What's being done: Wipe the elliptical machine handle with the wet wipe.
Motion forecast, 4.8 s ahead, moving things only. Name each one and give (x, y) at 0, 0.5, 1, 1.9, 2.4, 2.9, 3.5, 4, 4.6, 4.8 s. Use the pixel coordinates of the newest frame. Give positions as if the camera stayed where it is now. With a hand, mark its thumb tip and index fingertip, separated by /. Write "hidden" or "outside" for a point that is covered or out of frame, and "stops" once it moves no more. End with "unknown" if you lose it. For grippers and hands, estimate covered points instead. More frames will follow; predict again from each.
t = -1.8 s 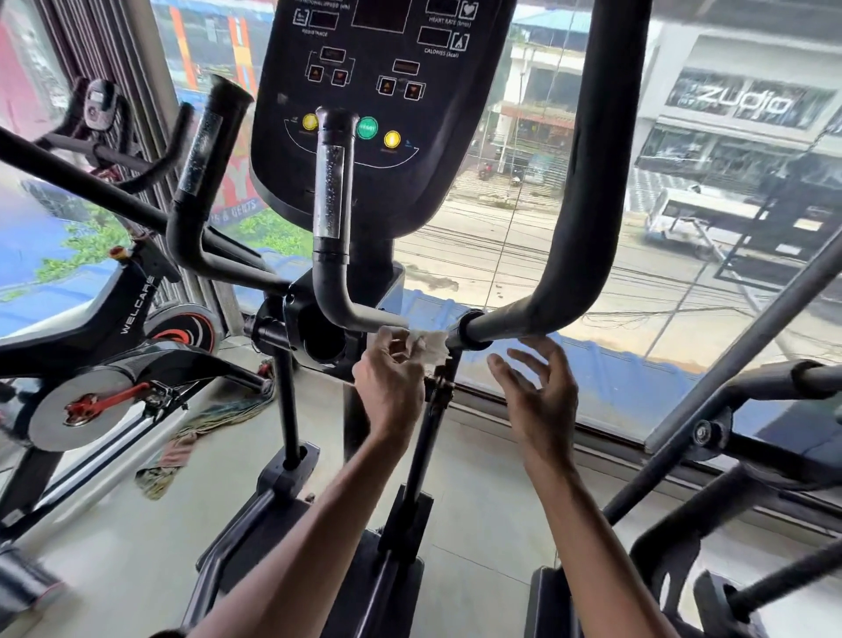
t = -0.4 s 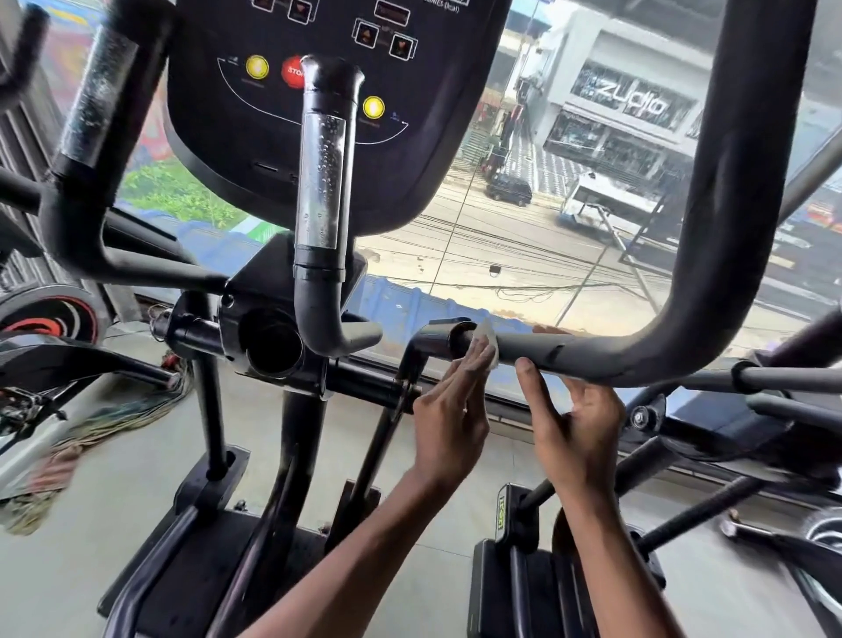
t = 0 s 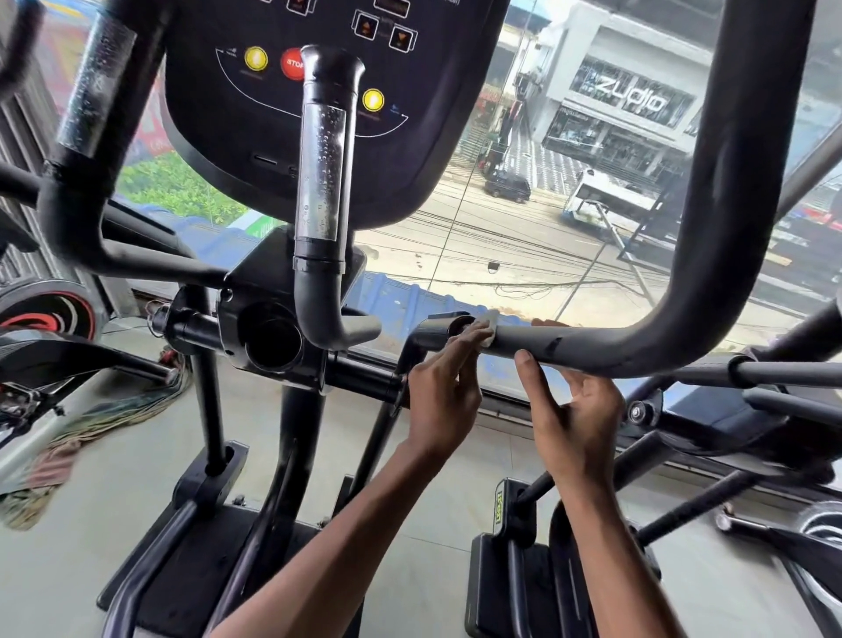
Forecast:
white wet wipe: (485, 328) (489, 326) (467, 330) (520, 333) (498, 333) (480, 333) (527, 353) (564, 343) (611, 355) (621, 367)
left hand: (466, 348)/(479, 328) (472, 351)/(482, 329) (467, 360)/(473, 334) (514, 373)/(523, 339) unknown
right hand: (525, 356)/(530, 339) (525, 355)/(530, 341) (561, 363)/(551, 384) (627, 369)/(552, 382) unknown

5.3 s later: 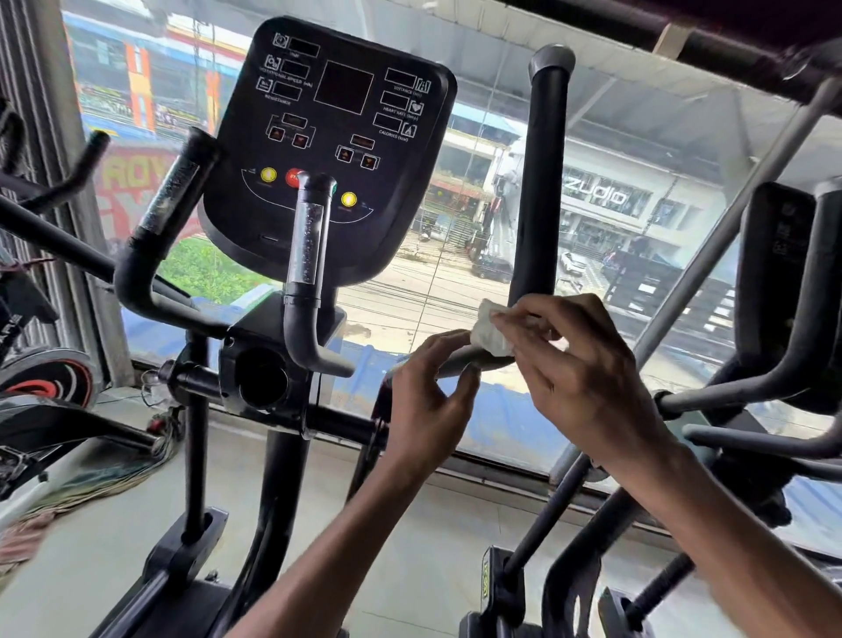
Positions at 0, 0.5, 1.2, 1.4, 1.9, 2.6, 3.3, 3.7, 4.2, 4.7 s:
white wet wipe: (491, 329) (508, 277) (520, 220) (514, 229) (518, 199) (520, 106) (509, 265) (513, 209) (511, 176) (524, 181)
left hand: (467, 368)/(482, 340) (492, 339)/(502, 311) (513, 298)/(521, 279) (505, 281)/(517, 261) (509, 270)/(530, 251) (495, 259)/(527, 237) (505, 285)/(527, 295) (495, 251)/(531, 241) (504, 205)/(540, 202) (516, 234)/(539, 223)
right hand: (520, 334)/(513, 314) (521, 267)/(523, 274) (521, 211)/(526, 215) (508, 215)/(517, 220) (510, 196)/(517, 198) (513, 105)/(519, 110) (519, 252)/(528, 265) (526, 196)/(525, 200) (526, 172)/(529, 179) (536, 172)/(530, 170)

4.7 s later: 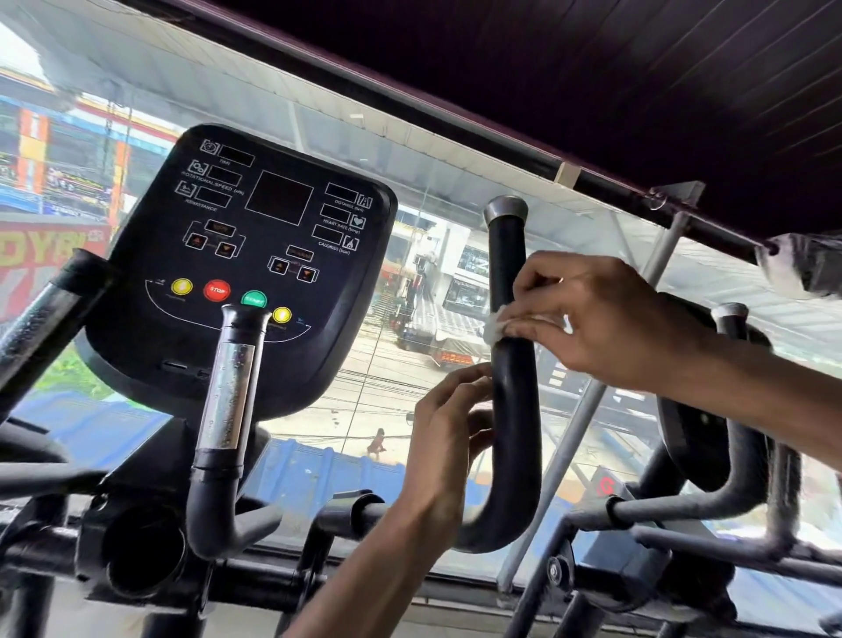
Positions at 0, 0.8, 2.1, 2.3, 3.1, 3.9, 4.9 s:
white wet wipe: (495, 329) (480, 210) (501, 419) (503, 443) (465, 530) (422, 554) (410, 536)
left hand: (490, 386)/(516, 378) (484, 370)/(509, 347) (480, 467)/(524, 454) (470, 494)/(513, 467) (477, 483)/(508, 470) (501, 518)/(513, 489) (497, 526)/(509, 490)
right hand: (508, 322)/(500, 318) (472, 211)/(479, 202) (522, 414)/(510, 406) (528, 440)/(516, 436) (495, 556)/(477, 527) (423, 552)/(437, 551) (419, 540)/(411, 538)

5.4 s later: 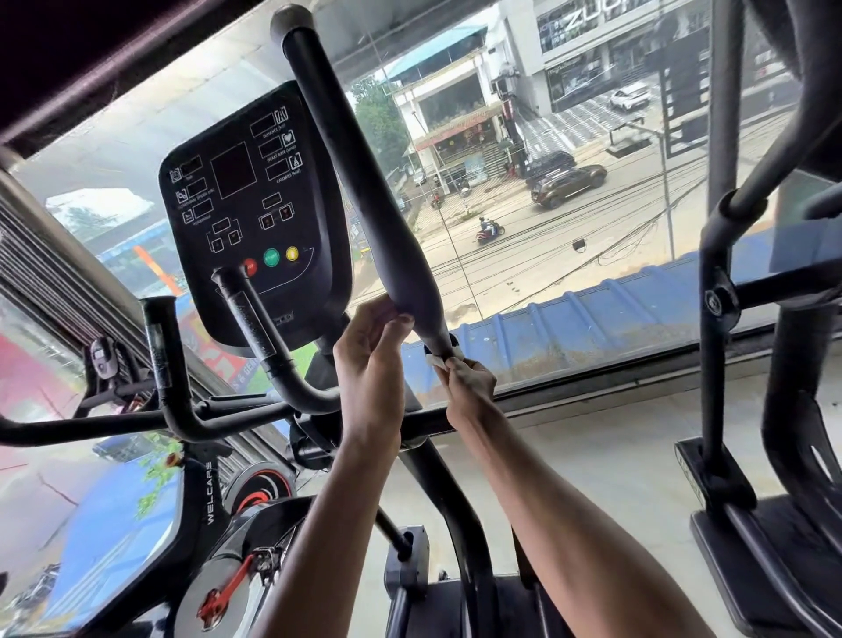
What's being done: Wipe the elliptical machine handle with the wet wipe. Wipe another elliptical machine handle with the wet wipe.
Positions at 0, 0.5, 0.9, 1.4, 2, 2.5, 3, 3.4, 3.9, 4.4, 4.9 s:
white wet wipe: (441, 359) (434, 347) (423, 377) outside hidden hidden hidden hidden hidden hidden hidden
left hand: (407, 319)/(415, 307) (401, 317)/(415, 306) (396, 366)/(403, 353) outside unknown
right hand: (440, 360)/(441, 361) (431, 346)/(436, 344) (427, 388)/(429, 381) outside/(380, 632) unknown

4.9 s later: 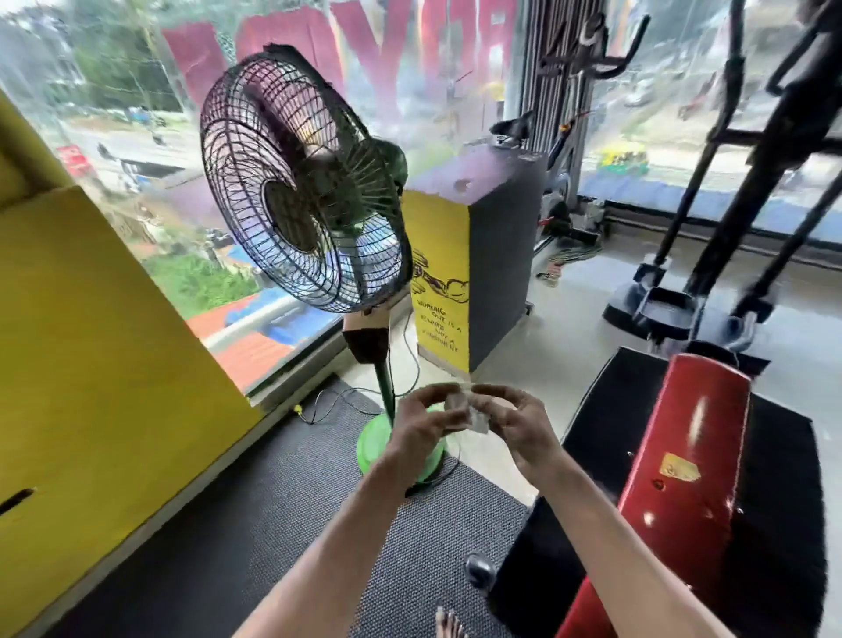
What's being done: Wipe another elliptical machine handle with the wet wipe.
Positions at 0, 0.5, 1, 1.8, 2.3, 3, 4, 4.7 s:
white wet wipe: (467, 408) (559, 291) (611, 207) (684, 115) (700, 67) outside outside outside
left hand: (476, 417)/(463, 391) (551, 282)/(555, 279) (603, 194)/(613, 190) (681, 109)/(680, 108) (695, 64)/(695, 56) outside outside outside
right hand: (474, 398)/(477, 390) (556, 288)/(563, 280) (614, 203)/(621, 202) (690, 103)/(692, 108) (708, 59)/(715, 61) outside outside outside

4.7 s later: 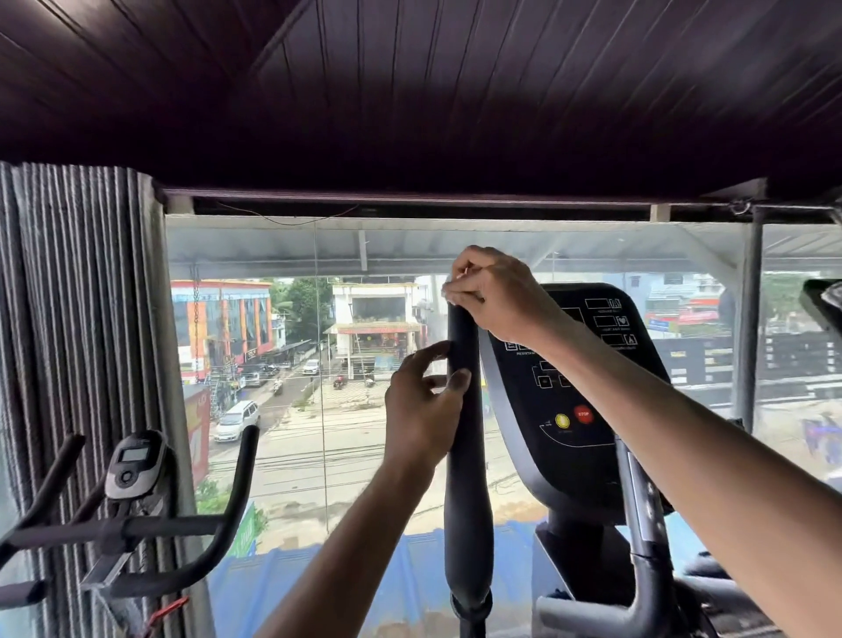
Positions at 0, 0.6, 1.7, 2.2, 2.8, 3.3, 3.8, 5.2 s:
white wet wipe: (449, 288) (474, 296) (459, 298) (459, 297) (459, 295) (455, 305) hidden hidden
left hand: (467, 369)/(461, 342) (464, 370)/(458, 338) (463, 403)/(454, 375) (470, 403)/(454, 378) (462, 408)/(450, 383) (474, 406)/(454, 382) (477, 404)/(458, 382) (460, 478)/(470, 465)
right hand: (454, 294)/(451, 293) (474, 298)/(476, 290) (466, 303)/(459, 297) (448, 306)/(452, 310) (455, 307)/(455, 300) (454, 320)/(453, 312) (445, 321)/(442, 312) (452, 367)/(447, 357)

